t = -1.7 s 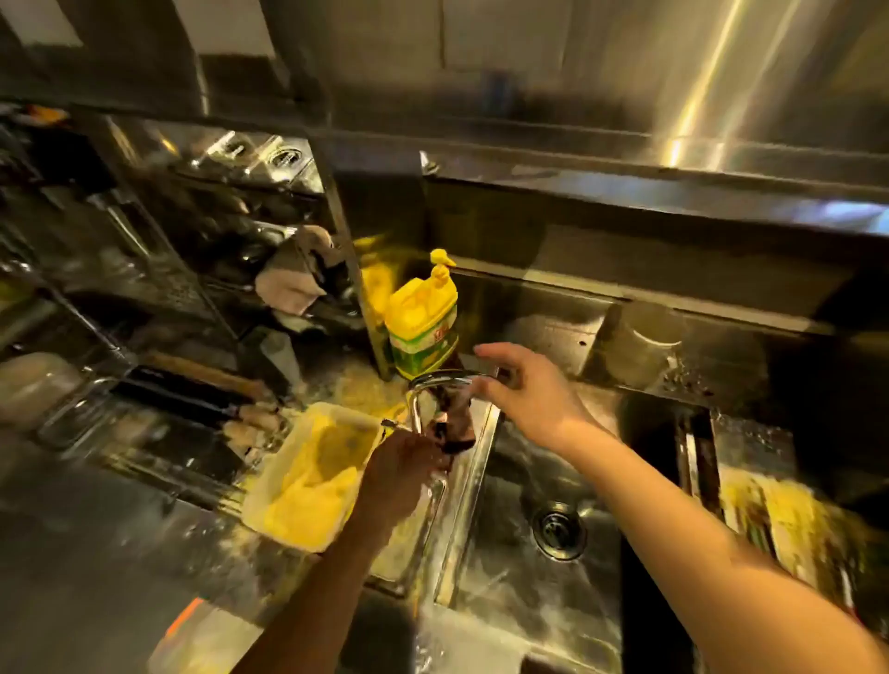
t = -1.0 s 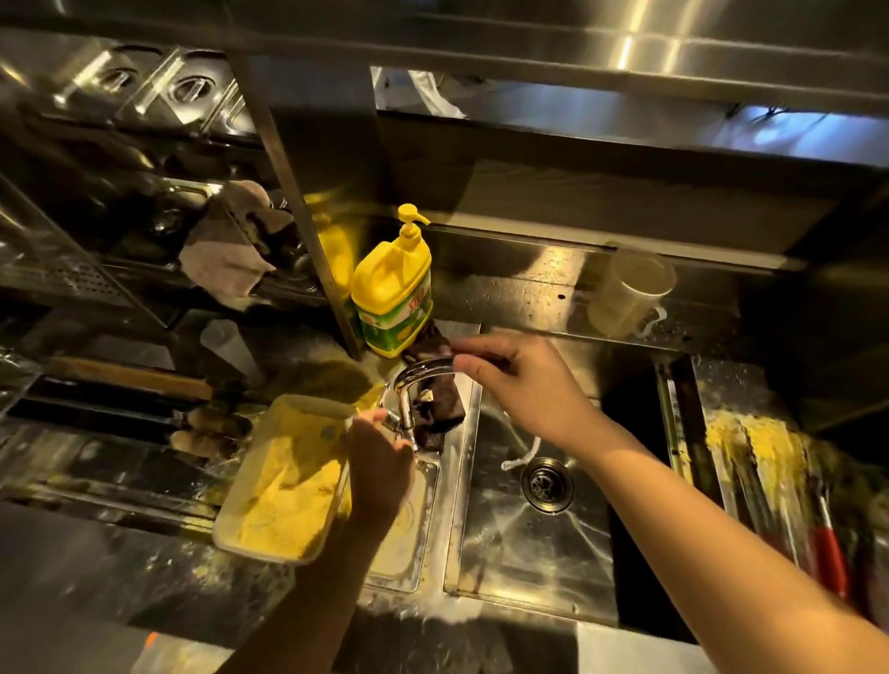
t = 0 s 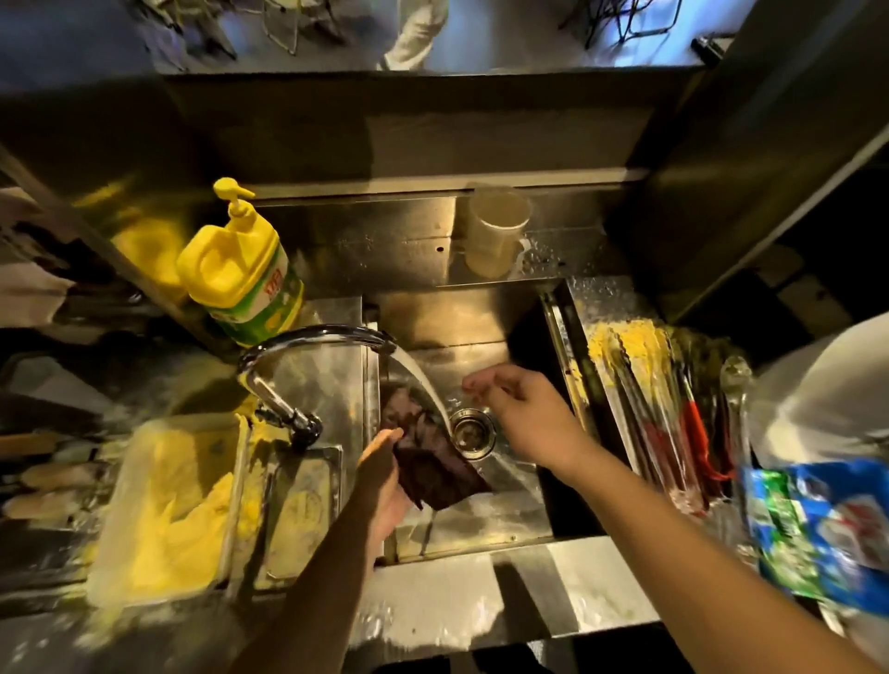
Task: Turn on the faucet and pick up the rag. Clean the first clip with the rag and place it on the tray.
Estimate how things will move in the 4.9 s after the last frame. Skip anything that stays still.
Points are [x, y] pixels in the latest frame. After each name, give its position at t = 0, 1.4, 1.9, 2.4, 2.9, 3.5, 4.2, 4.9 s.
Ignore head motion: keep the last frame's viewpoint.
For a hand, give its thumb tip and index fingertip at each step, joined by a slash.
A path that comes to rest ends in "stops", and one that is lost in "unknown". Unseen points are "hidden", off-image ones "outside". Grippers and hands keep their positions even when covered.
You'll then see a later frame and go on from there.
dark brown rag: [431, 456] [547, 428] [453, 428] [468, 399] [481, 401] [440, 394] [464, 416] [473, 403]
clear plastic tongs: [656, 431] [663, 400] [515, 430] [508, 424] [515, 422] [554, 412] [512, 406] [507, 413]
left hand: [409, 434]/[421, 424] [514, 399]/[538, 390] [426, 385]/[456, 384] [446, 364]/[445, 375] [463, 376]/[466, 381] [430, 369]/[420, 378] [436, 375]/[455, 372] [454, 368]/[455, 379]
right hand: [486, 388]/[464, 388] [654, 427]/[666, 426] [569, 487]/[530, 475] [550, 484]/[538, 485] [552, 479]/[541, 482] [581, 430]/[564, 453] [545, 466]/[527, 435] [542, 462]/[535, 462]

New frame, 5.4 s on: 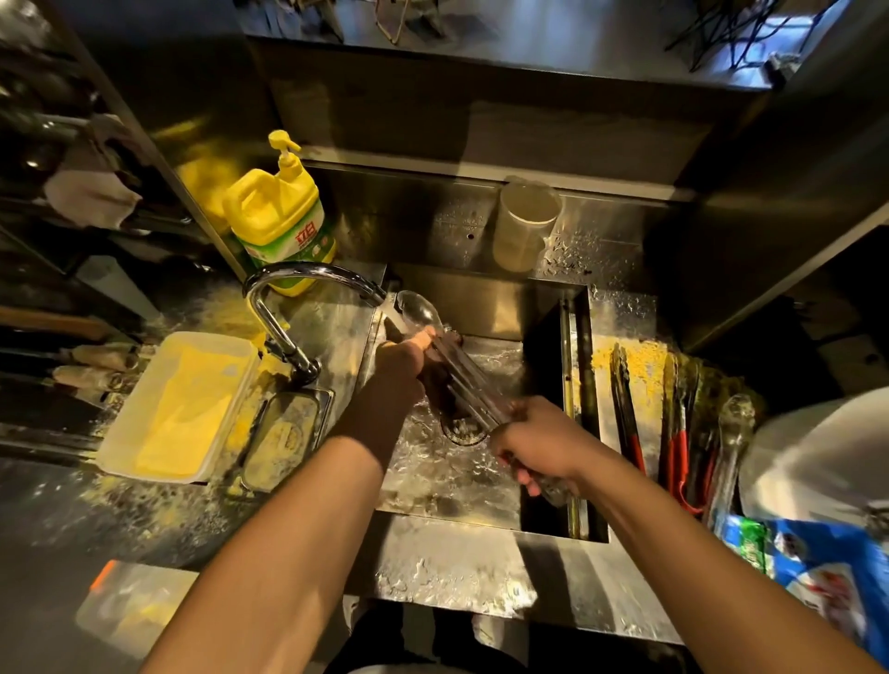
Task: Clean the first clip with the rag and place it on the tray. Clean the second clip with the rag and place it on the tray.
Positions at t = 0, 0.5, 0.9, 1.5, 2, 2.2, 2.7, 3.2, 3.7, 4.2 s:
dark brown rag: [440, 375] [426, 360] [446, 420] [630, 452] outside hidden hidden outside outside [642, 509]
clear plastic tongs: [475, 392] [524, 398] [488, 360] outside hidden hidden hidden hidden hidden hidden
clear plastic tongs: [726, 463] [726, 463] [726, 463] hidden hidden hidden hidden hidden hidden [736, 501]
left hand: [434, 337]/[436, 345] [416, 331]/[404, 351] [440, 378]/[435, 387] [659, 411]/[652, 410] outside unknown
right hand: [497, 447]/[493, 450] [550, 462]/[537, 460] [500, 407]/[507, 386] [769, 551]/[749, 514] unknown

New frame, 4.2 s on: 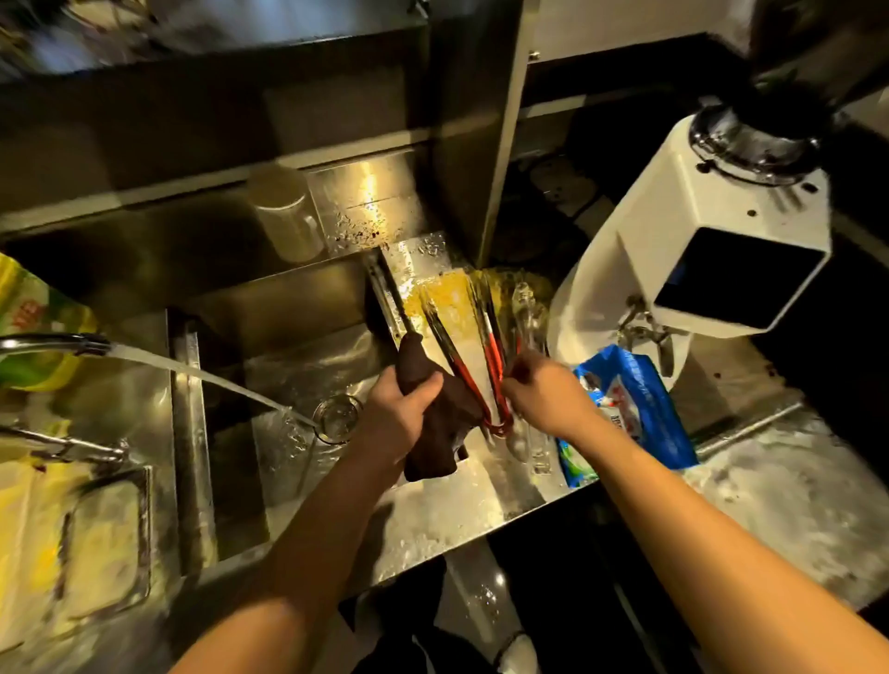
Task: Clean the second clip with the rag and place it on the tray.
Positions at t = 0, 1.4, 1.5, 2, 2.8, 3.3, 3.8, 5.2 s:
dark brown rag: [440, 414] [263, 406] [234, 405] [232, 383] [247, 380] [241, 392] [243, 384] [255, 427]
clear plastic tongs: [528, 368] [324, 360] [277, 372] [211, 393] [245, 382] [263, 372] [202, 386] [252, 359]
left hand: [436, 380]/[434, 379] [184, 385]/[257, 376] [162, 382]/[230, 369] [211, 348]/[206, 355] [213, 344]/[209, 364] [195, 368]/[216, 372] [213, 351]/[232, 353] [230, 398]/[238, 402]
right hand: [501, 383]/[508, 384] [353, 397]/[338, 368] [315, 418]/[293, 389] [255, 421]/[258, 433] [288, 406]/[298, 422] [259, 399]/[282, 379] [234, 421]/[240, 425] [288, 392]/[303, 331]

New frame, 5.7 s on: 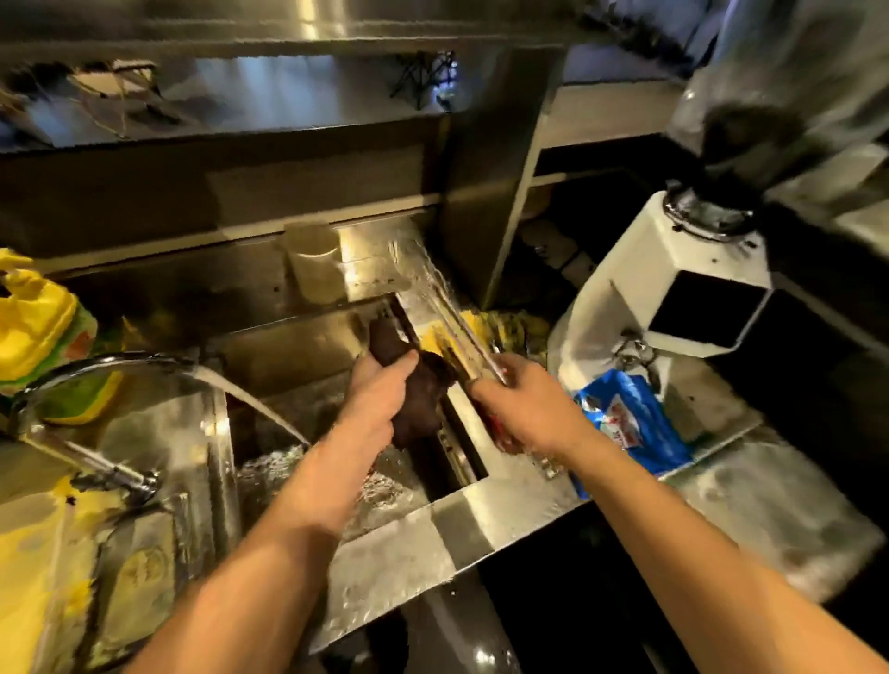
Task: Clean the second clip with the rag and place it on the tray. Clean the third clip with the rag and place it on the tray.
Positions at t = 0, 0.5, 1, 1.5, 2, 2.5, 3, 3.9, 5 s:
dark brown rag: [417, 389] [842, 494] outside outside outside [660, 451] [471, 418] [445, 393] [294, 405]
clear plastic tongs: [463, 333] outside outside outside outside hidden hidden hidden hidden
red-handled metal tongs: [523, 373] [523, 373] [523, 373] [523, 373] [523, 373] [523, 373] [529, 376] [492, 336] [315, 397]
left hand: [416, 354]/[413, 354] [874, 451]/[851, 445] outside outside outside [653, 409]/[658, 406] [466, 385]/[465, 385] [423, 361]/[425, 360] [287, 390]/[286, 383]
right hand: [470, 380]/[478, 364] outside outside outside outside [707, 424]/[715, 428] [521, 385]/[533, 393] [507, 345]/[504, 351] [299, 407]/[300, 429]

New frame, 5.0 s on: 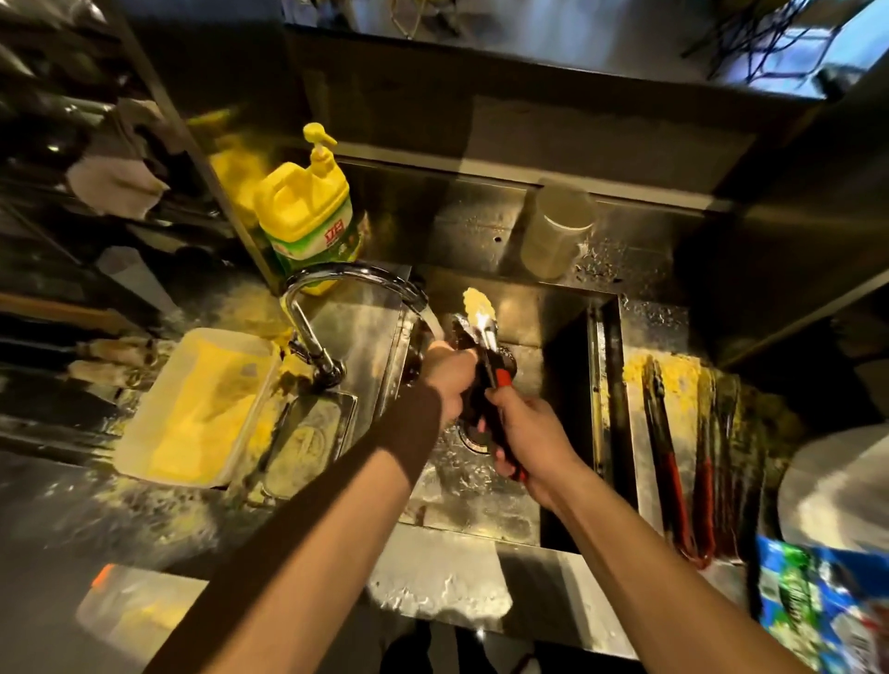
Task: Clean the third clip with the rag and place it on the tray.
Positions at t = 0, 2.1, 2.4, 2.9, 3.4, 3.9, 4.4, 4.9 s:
dark brown rag: [469, 375] [462, 381] [471, 380] [441, 364] [471, 424] [577, 450] outside hidden
red-handled metal tongs: [497, 382] [505, 395] [507, 385] [551, 407] [562, 391] [679, 441] outside hidden
left hand: [471, 359]/[470, 348] [468, 354]/[466, 349] [463, 355]/[458, 354] [437, 342]/[418, 349] [477, 388]/[470, 391] [595, 415]/[593, 410] outside unknown
right hand: [487, 392]/[478, 416] [484, 403]/[483, 418] [483, 392]/[480, 413] [534, 414]/[532, 435] [561, 413]/[591, 369] [658, 461]/[684, 435] outside unknown

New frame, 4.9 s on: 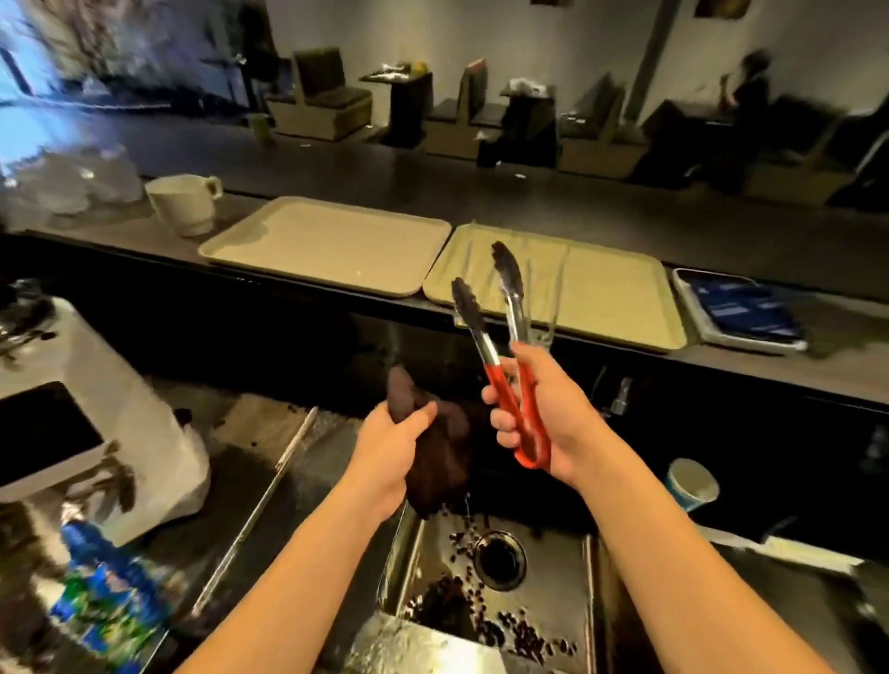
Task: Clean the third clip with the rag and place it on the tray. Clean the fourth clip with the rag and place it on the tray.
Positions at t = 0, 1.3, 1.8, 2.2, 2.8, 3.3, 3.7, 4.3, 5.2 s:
dark brown rag: [436, 447] [365, 475] outside outside outside outside outside outside outside
red-handled metal tongs: [510, 361] [593, 310] hidden hidden hidden hidden hidden hidden hidden
left hand: [432, 410]/[434, 407] [358, 440]/[360, 436] outside outside outside outside outside outside outside
right hand: [504, 349]/[492, 381] [397, 395]/[410, 409] outside outside outside outside outside outside outside

